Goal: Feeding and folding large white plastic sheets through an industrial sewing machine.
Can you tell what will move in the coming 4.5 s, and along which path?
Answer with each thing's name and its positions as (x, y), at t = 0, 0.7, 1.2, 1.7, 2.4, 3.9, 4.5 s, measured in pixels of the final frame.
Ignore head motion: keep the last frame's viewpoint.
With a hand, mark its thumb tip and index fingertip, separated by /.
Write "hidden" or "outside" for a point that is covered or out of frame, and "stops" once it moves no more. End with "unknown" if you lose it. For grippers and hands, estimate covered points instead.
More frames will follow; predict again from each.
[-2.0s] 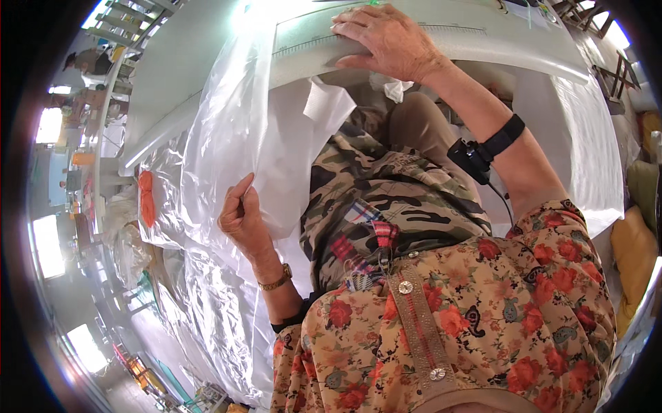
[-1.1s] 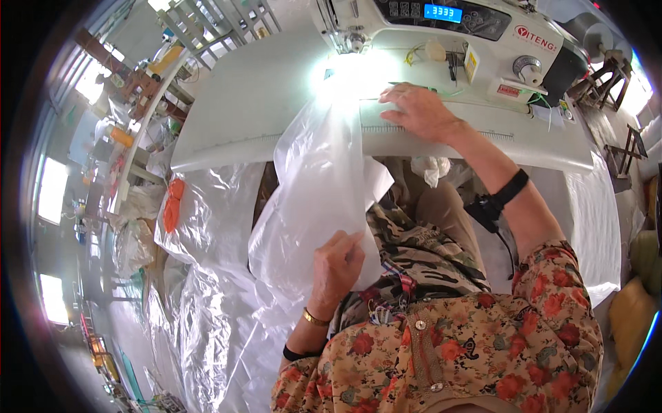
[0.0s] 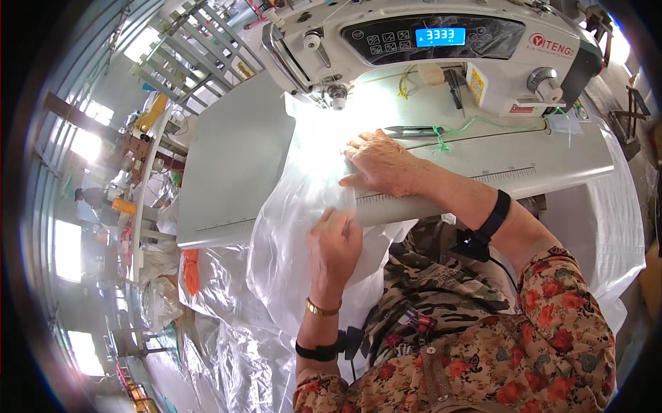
large translucent white plastic sheet: (305, 212) (306, 232) (327, 263) (333, 255) (333, 263) (297, 273) (267, 235)
left hand: (350, 221)/(351, 215) (369, 255)/(326, 220) (350, 354)/(301, 356) (373, 339)/(329, 339) (353, 330)/(350, 326) (236, 330)/(222, 330) (202, 336)/(189, 333)
right hand: (345, 184)/(349, 156) (357, 163)/(348, 151) (412, 195)/(392, 171) (427, 232)/(425, 220) (474, 272)/(447, 231) (428, 289)/(419, 275) (361, 317)/(357, 303)

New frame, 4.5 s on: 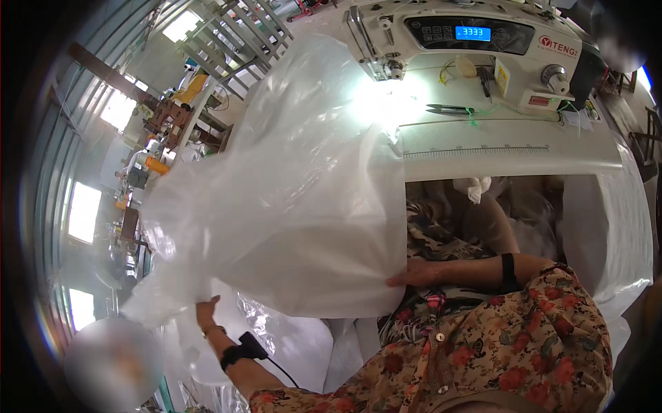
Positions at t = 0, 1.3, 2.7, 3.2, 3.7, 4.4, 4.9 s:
large translucent white plastic sheet: (300, 201) (317, 206) (299, 229) (297, 222) (296, 216) (303, 212) (311, 227)
left hand: (212, 300)/(199, 296) (218, 141)/(212, 150) (213, 160)/(203, 183) (199, 144)/(191, 167) (191, 119)/(182, 128) (219, 134)/(205, 164) (302, 269)/(299, 271)
right hand: (385, 285)/(381, 274) (344, 164)/(340, 161) (316, 154)/(315, 160) (336, 139)/(322, 151) (299, 244)/(304, 256) (306, 166)/(299, 169) (366, 148)/(340, 158)

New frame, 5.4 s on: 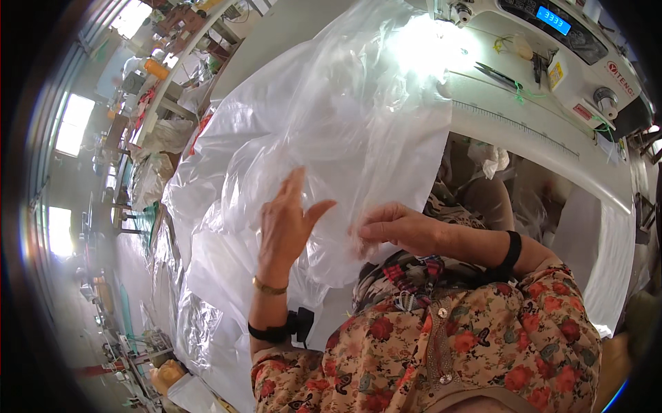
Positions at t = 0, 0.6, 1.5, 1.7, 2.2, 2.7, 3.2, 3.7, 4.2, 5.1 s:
large translucent white plastic sheet: (326, 160) (333, 158) (327, 153) (329, 156) (315, 166) (314, 171) (313, 179) (341, 145) (345, 113) (336, 131)
left hand: (318, 198)/(300, 172) (226, 163)/(223, 170) (393, 202)/(389, 203) (394, 202)/(391, 205) (411, 214)/(410, 213) (406, 216)/(403, 214) (401, 237)/(415, 205) (416, 223)/(424, 210) (421, 150)/(419, 145) (359, 84)/(345, 68)
right hand: (361, 230)/(356, 243) (372, 242)/(367, 253) (400, 218)/(404, 216) (419, 202)/(424, 203) (411, 244)/(406, 243) (400, 254)/(403, 245) (437, 69)/(431, 58) (434, 69)/(440, 61) (427, 74)/(438, 69) (444, 74)/(436, 48)

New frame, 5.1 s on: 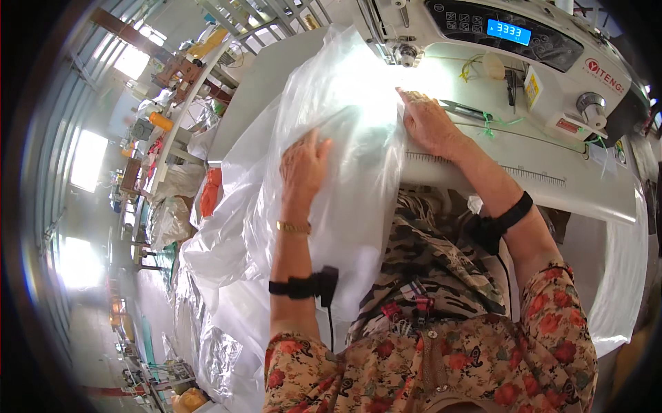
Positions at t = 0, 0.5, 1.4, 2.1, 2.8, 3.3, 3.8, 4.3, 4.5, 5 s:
large translucent white plastic sheet: (316, 191) (320, 195) (336, 206) (334, 213) (326, 208) (317, 207) (308, 180) (301, 204) (304, 215) (309, 203)
left hand: (330, 144)/(317, 128) (321, 134)/(308, 120) (306, 143)/(293, 128) (387, 266)/(383, 262) (393, 272)/(392, 270) (384, 276)/(389, 272) (320, 260)/(323, 251) (368, 279)/(372, 273) (371, 277)/(373, 268) (376, 273)/(382, 257)
right hand: (409, 118)/(399, 92) (396, 210)/(394, 195) (413, 264)/(410, 266) (419, 270)/(417, 269) (412, 282)/(416, 279) (390, 321)/(398, 314) (337, 224)/(339, 213) (402, 236)/(405, 230) (404, 157)/(402, 145) (392, 140)/(399, 113)

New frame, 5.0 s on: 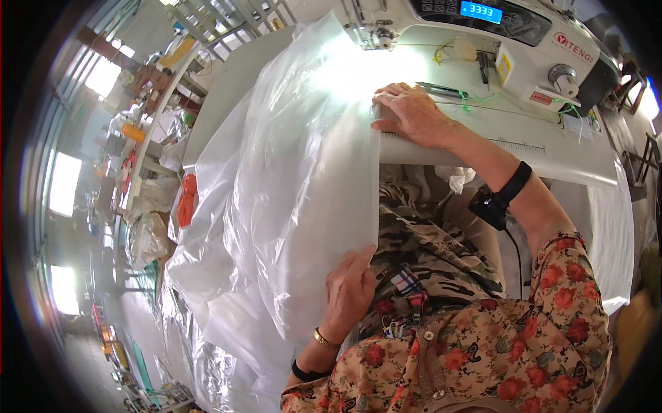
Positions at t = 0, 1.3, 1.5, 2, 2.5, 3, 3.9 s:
large translucent white plastic sheet: (290, 196) (288, 159) (280, 168) (261, 142) (268, 148) (282, 160) (285, 167)
left hand: (366, 265)/(371, 247) (396, 180)/(399, 147) (384, 256)/(390, 242) (243, 206)/(249, 196) (403, 225)/(415, 197) (338, 159)/(331, 131) (359, 213)/(364, 179)
right hand: (373, 126)/(378, 99) (387, 113)/(374, 91) (378, 138)/(380, 116) (376, 192)/(369, 192) (377, 194)/(371, 193) (407, 186)/(407, 185) (375, 221)/(369, 222)

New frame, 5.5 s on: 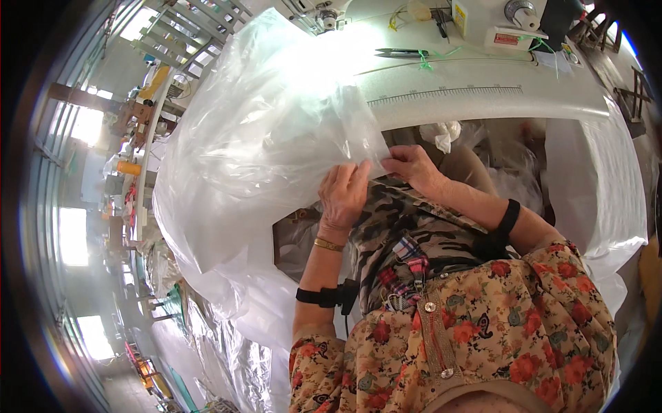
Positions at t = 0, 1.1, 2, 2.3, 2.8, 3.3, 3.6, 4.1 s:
left hand: (361, 174)/(365, 164) (362, 188)/(373, 175) (383, 196)/(389, 187) (371, 173)/(372, 159) (369, 165)/(359, 152) (397, 190)/(398, 183) (384, 188)/(382, 170) (382, 193)/(388, 174)
right hand: (383, 167)/(382, 164) (375, 162)/(377, 178) (377, 183)/(378, 194) (382, 187)/(389, 188) (387, 180)/(391, 178) (367, 155)/(372, 169) (364, 160)/(371, 170) (357, 99)/(365, 89)

